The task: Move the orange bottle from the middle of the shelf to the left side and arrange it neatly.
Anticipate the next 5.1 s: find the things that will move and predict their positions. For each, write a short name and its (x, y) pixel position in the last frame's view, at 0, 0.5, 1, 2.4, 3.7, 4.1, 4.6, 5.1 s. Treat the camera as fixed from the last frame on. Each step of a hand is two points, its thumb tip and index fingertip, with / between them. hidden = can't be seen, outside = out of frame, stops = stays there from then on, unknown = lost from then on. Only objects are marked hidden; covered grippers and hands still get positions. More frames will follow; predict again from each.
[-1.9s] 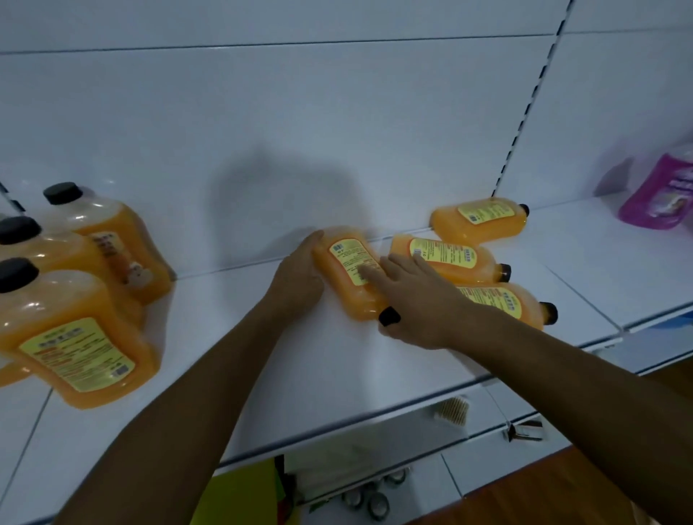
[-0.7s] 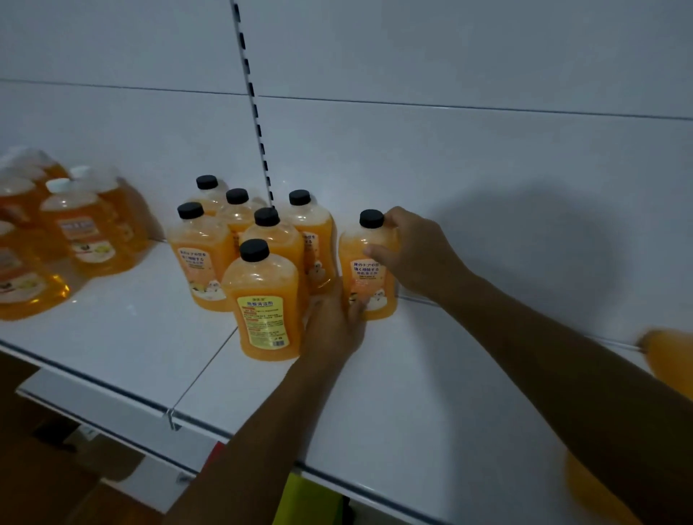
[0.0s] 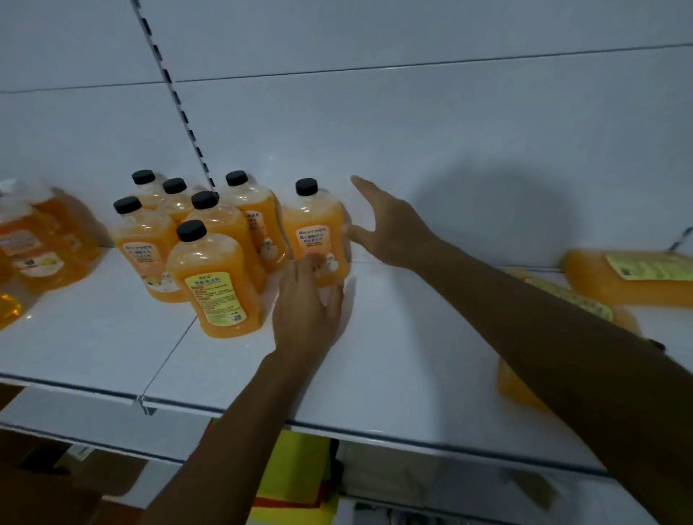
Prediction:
orange bottle with black cap: (574, 303) (568, 314) (563, 308) (307, 269) stops
orange bottle with black cap: (531, 384) (531, 384) (531, 384) hidden (560, 370) (572, 365) (492, 294) (421, 234)
left hand: (340, 273)/(318, 255) (526, 320)/(528, 274) (521, 309)/(518, 270) (318, 310)/(301, 280) (579, 427)/(562, 350) (608, 439)/(555, 382) (503, 349)/(473, 309) (425, 260)/(418, 244)
right hand: (340, 226)/(356, 175) (565, 295)/(577, 256) (596, 299)/(608, 285) (319, 254)/(306, 207) (648, 436)/(659, 366) outside (563, 284)/(576, 257) (430, 218)/(439, 187)

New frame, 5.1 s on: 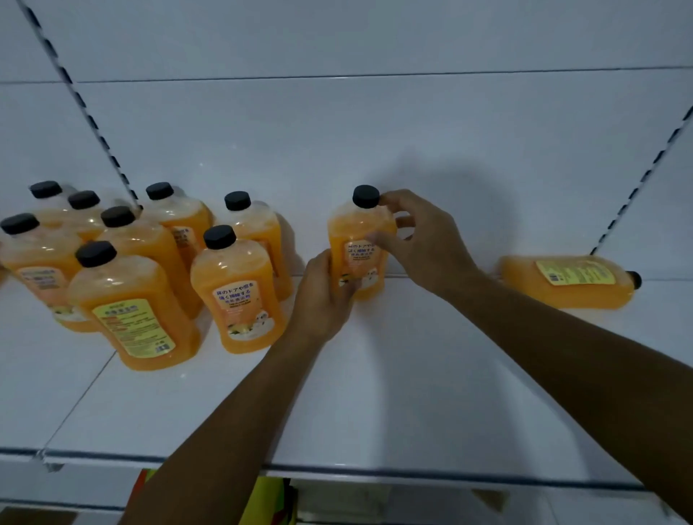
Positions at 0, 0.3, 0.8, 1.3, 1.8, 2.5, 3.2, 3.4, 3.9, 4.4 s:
orange bottle with black cap: (361, 247) (344, 245) (349, 235) stops
orange bottle with black cap: (568, 280) (568, 280) (568, 280) (551, 282) (559, 282) (544, 273) (364, 280) (334, 288) stops
left hand: (366, 274)/(359, 257) (340, 281)/(332, 260) (362, 303)/(333, 270) (524, 307)/(501, 259) (550, 308)/(543, 263) (528, 296)/(516, 271) (366, 315)/(347, 282) (341, 321)/(321, 286) (334, 326)/(315, 293) (336, 331)/(318, 298)
right hand: (366, 232)/(374, 200) (347, 231)/(354, 202) (375, 250)/(387, 203) (554, 274)/(571, 240) (605, 285)/(612, 255) (584, 286)/(592, 228) (357, 270)/(364, 210) (342, 273)/(337, 225) (338, 274)/(335, 233) (343, 273)/(342, 231)

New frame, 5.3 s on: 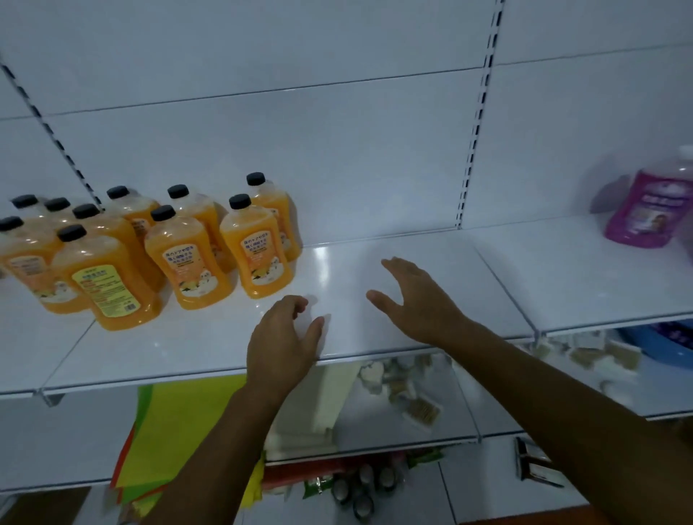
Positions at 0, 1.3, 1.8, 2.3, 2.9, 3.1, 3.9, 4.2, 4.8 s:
orange bottle with black cap: (273, 213) (273, 213) (273, 213) (273, 213) (273, 213) (273, 213) (293, 227) (357, 218) (410, 213)
orange bottle with black cap: (256, 249) (268, 244) (376, 218) (401, 201) (393, 190) stops
left hand: (323, 315)/(306, 302) (277, 273)/(265, 256) (375, 238)/(363, 230) (396, 227)/(385, 219) (357, 230)/(345, 226) (300, 240)/(291, 237) (292, 254)/(287, 246) (353, 246)/(352, 241) (407, 244)/(398, 231)
right hand: (369, 290)/(384, 256) (269, 239)/(277, 203) (377, 212)/(387, 184) (406, 199)/(413, 168) (377, 191)/(394, 148) (314, 212)/(315, 174) (289, 203)/(295, 184) (355, 187)/(362, 173) (416, 195)/(420, 172)

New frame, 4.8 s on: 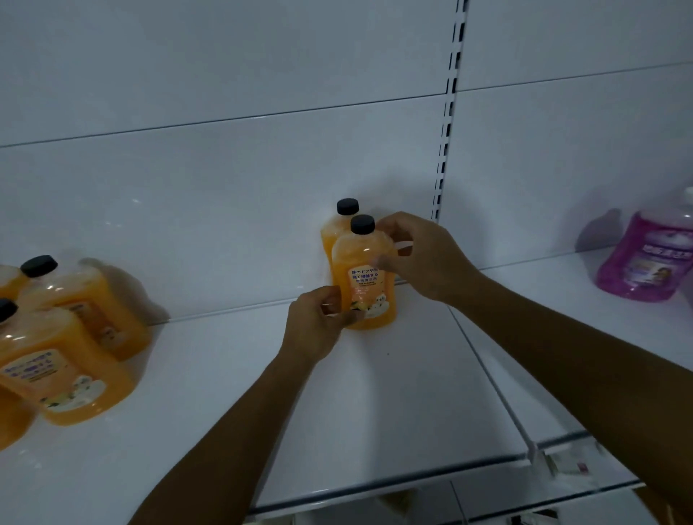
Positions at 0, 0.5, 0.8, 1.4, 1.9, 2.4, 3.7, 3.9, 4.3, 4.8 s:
orange bottle with black cap: (60, 363) (60, 363) (60, 363) (60, 363) (106, 342) (214, 311) (242, 295) (242, 294) (246, 302) (279, 276)
left hand: (364, 310)/(353, 291) (356, 309)/(341, 292) (313, 326)/(291, 307) (63, 411)/(23, 404) (118, 376)/(105, 352) (241, 335)/(204, 324) (240, 342)/(241, 315) (254, 340)/(242, 317) (260, 352)/(247, 298) (283, 312)/(275, 291)
right hand: (368, 258)/(374, 225) (364, 265)/(368, 230) (323, 239)/(338, 178) (49, 352)/(53, 287) (84, 317)/(86, 280) (175, 292)/(199, 260) (236, 264)/(225, 226) (216, 265)/(216, 225) (234, 287)/(216, 256) (287, 253)/(262, 216)

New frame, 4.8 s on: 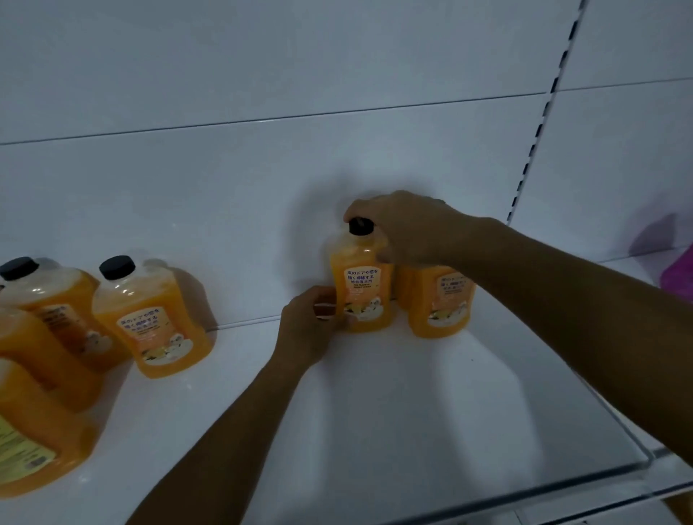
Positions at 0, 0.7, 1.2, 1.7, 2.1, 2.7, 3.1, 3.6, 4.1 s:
orange bottle with black cap: (152, 319) (152, 319) (153, 319) (294, 304) (370, 294) (380, 297) stops
orange bottle with black cap: (362, 278) (359, 260) stops
orange bottle with black cap: (33, 433) (33, 433) (33, 433) (33, 433) (33, 433) (33, 433) (33, 433) (14, 413) (31, 408)
left hand: (353, 316)/(343, 295) (262, 328)/(255, 333) (179, 356)/(156, 336) (306, 349)/(292, 323) (381, 334)/(356, 309) (367, 338)/(334, 306) (174, 414)/(155, 417) outside (44, 454)/(4, 442)
right hand: (373, 254)/(346, 216) (254, 283)/(242, 234) (146, 297)/(149, 269) (294, 274)/(295, 245) (381, 272)/(378, 239) (329, 265)/(328, 207) (137, 345)/(144, 284) outside outside

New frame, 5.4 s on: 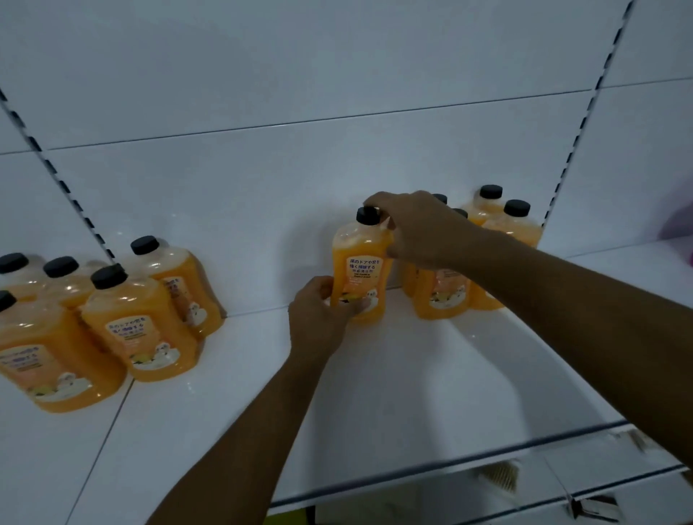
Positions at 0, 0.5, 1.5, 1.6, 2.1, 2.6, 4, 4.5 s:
orange bottle with black cap: (361, 268) (378, 254) (364, 250) stops
orange bottle with black cap: (141, 325) (141, 325) (141, 325) (141, 324) (205, 320) (354, 284) (368, 267) (368, 267)
orange bottle with black cap: (179, 284) (179, 284) (179, 284) (179, 284) (179, 284) (179, 284) (171, 291) (187, 295)
left hand: (371, 296)/(347, 279) (389, 280)/(369, 267) (145, 365)/(115, 350) (149, 359)/(127, 337) (223, 354)/(206, 329) (360, 320)/(346, 293) (191, 318)/(168, 296) (197, 327)/(181, 305)
right hand: (385, 248)/(366, 203) (402, 226)/(379, 202) (135, 313)/(142, 260) (131, 314)/(136, 263) (207, 300)/(202, 261) (363, 261)/(363, 228) (198, 274)/(199, 232) (165, 281)/(169, 248)

